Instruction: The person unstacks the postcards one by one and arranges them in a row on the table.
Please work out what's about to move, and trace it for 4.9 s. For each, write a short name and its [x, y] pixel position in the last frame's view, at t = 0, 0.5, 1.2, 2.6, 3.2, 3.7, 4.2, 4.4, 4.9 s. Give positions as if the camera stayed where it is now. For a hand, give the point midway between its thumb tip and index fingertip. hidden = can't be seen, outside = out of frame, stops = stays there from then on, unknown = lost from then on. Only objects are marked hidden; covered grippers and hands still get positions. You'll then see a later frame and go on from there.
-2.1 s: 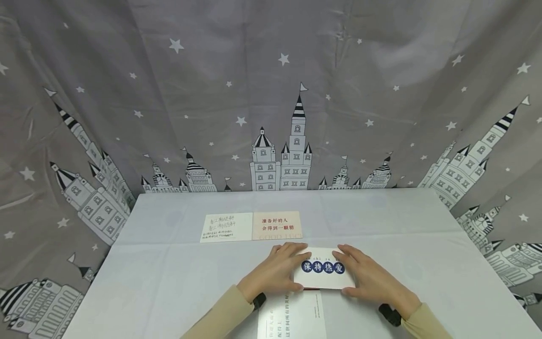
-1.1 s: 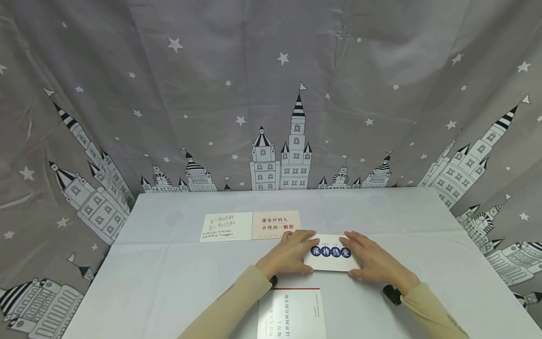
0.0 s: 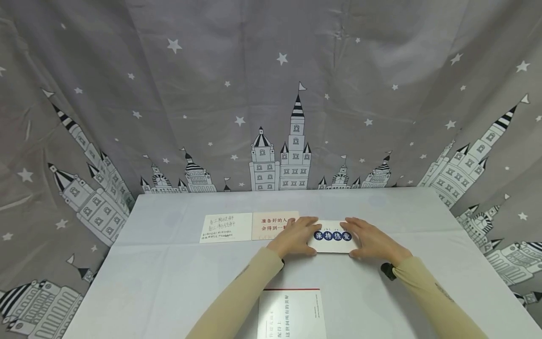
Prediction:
white postcard with blue circles: [332, 236] [332, 232] [329, 226] stops
right hand: [336, 238] [334, 232] [332, 226] [330, 223] [331, 224] [330, 225] [326, 229] [324, 231] [320, 238]

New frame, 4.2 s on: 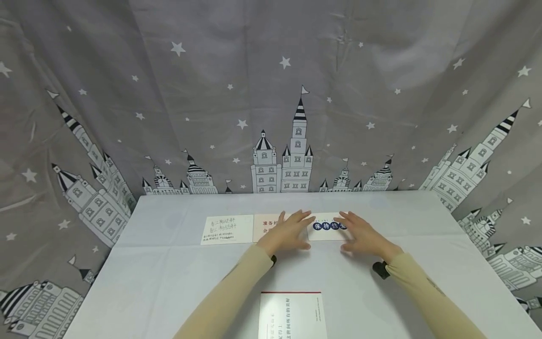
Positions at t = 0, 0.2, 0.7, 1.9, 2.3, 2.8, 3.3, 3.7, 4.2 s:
right hand: [328, 232] [326, 233] [322, 240] [307, 287] [302, 300] [294, 317] [292, 321] stops

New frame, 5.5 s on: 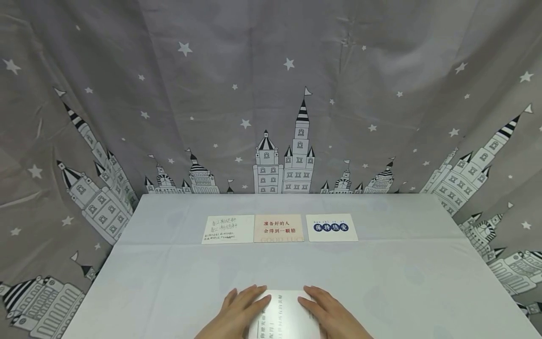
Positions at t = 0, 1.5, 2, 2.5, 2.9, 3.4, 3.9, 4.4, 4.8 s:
white postcard with black text columns: [285, 317] [249, 301] [237, 295] [223, 288] [218, 284] [208, 279] [199, 279] [194, 275] [191, 272]
left hand: [261, 321] [221, 305] [209, 300] [196, 293] [190, 290] [182, 285] [175, 283] [171, 280] [168, 276]
right hand: [288, 323] [254, 303] [243, 297] [230, 289] [224, 285] [215, 280] [207, 280] [201, 278] [198, 275]

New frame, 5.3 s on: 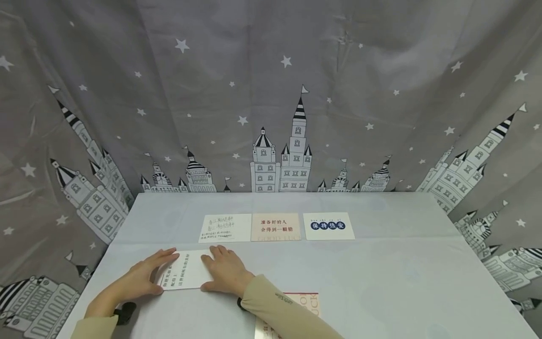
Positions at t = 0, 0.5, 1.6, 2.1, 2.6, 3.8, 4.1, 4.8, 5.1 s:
left hand: [164, 273] [163, 272] [188, 274] [213, 283] [230, 293] [254, 310] [260, 316] [267, 323] [267, 323]
right hand: [193, 272] [194, 271] [222, 270] [239, 274] [255, 281] [284, 295] [285, 305] [287, 318] [287, 318]

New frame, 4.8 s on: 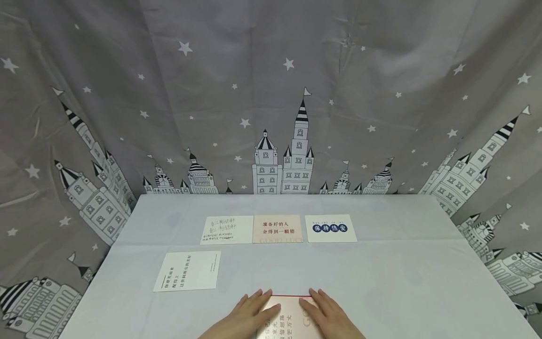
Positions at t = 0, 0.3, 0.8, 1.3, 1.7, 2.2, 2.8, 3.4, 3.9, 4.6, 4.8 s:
pink Good Luck postcard: [290, 323] [290, 323] [290, 325] [291, 326] [290, 322] [285, 317] [277, 306] [269, 297] [262, 290] [256, 282] [253, 278]
left hand: [269, 326] [269, 326] [269, 327] [269, 329] [268, 326] [261, 320] [246, 310] [239, 300] [233, 295] [227, 286] [226, 282]
right hand: [289, 321] [288, 321] [289, 324] [290, 325] [290, 322] [287, 318] [281, 307] [275, 299] [268, 291] [261, 282] [259, 279]

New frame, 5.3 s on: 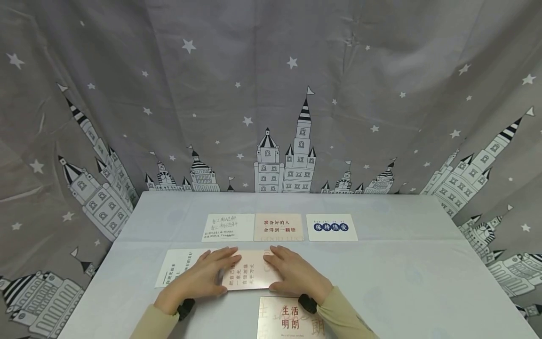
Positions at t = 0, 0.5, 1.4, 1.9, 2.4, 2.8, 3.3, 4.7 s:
left hand: [224, 272] [223, 268] [222, 268] [222, 269] [236, 275] [245, 286] [258, 309] [269, 327]
right hand: [257, 270] [255, 267] [253, 267] [255, 264] [269, 264] [275, 271] [286, 291] [288, 329]

